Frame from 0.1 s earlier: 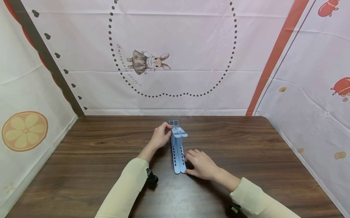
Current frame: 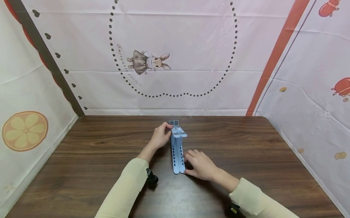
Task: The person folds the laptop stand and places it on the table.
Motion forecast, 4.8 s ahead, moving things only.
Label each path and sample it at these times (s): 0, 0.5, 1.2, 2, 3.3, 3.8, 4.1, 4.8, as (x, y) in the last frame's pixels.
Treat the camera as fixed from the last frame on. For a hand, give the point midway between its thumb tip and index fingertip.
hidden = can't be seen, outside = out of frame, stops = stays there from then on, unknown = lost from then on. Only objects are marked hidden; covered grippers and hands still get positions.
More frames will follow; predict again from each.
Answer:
left hand: (169, 130) (168, 130) (168, 131) (166, 134) (170, 140) (169, 139) (169, 139) (168, 135)
right hand: (182, 168) (179, 168) (181, 157) (183, 144) (177, 139) (176, 139) (176, 138) (179, 136)

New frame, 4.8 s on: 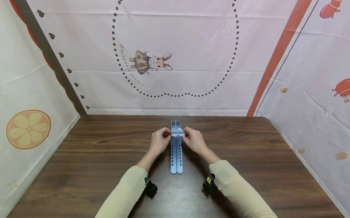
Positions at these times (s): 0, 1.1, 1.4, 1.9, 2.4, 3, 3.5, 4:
left hand: (170, 135) (169, 131) (169, 131) (169, 133) (169, 138) (169, 141) (169, 141) (169, 144)
right hand: (180, 135) (180, 132) (179, 132) (179, 133) (179, 138) (179, 141) stops

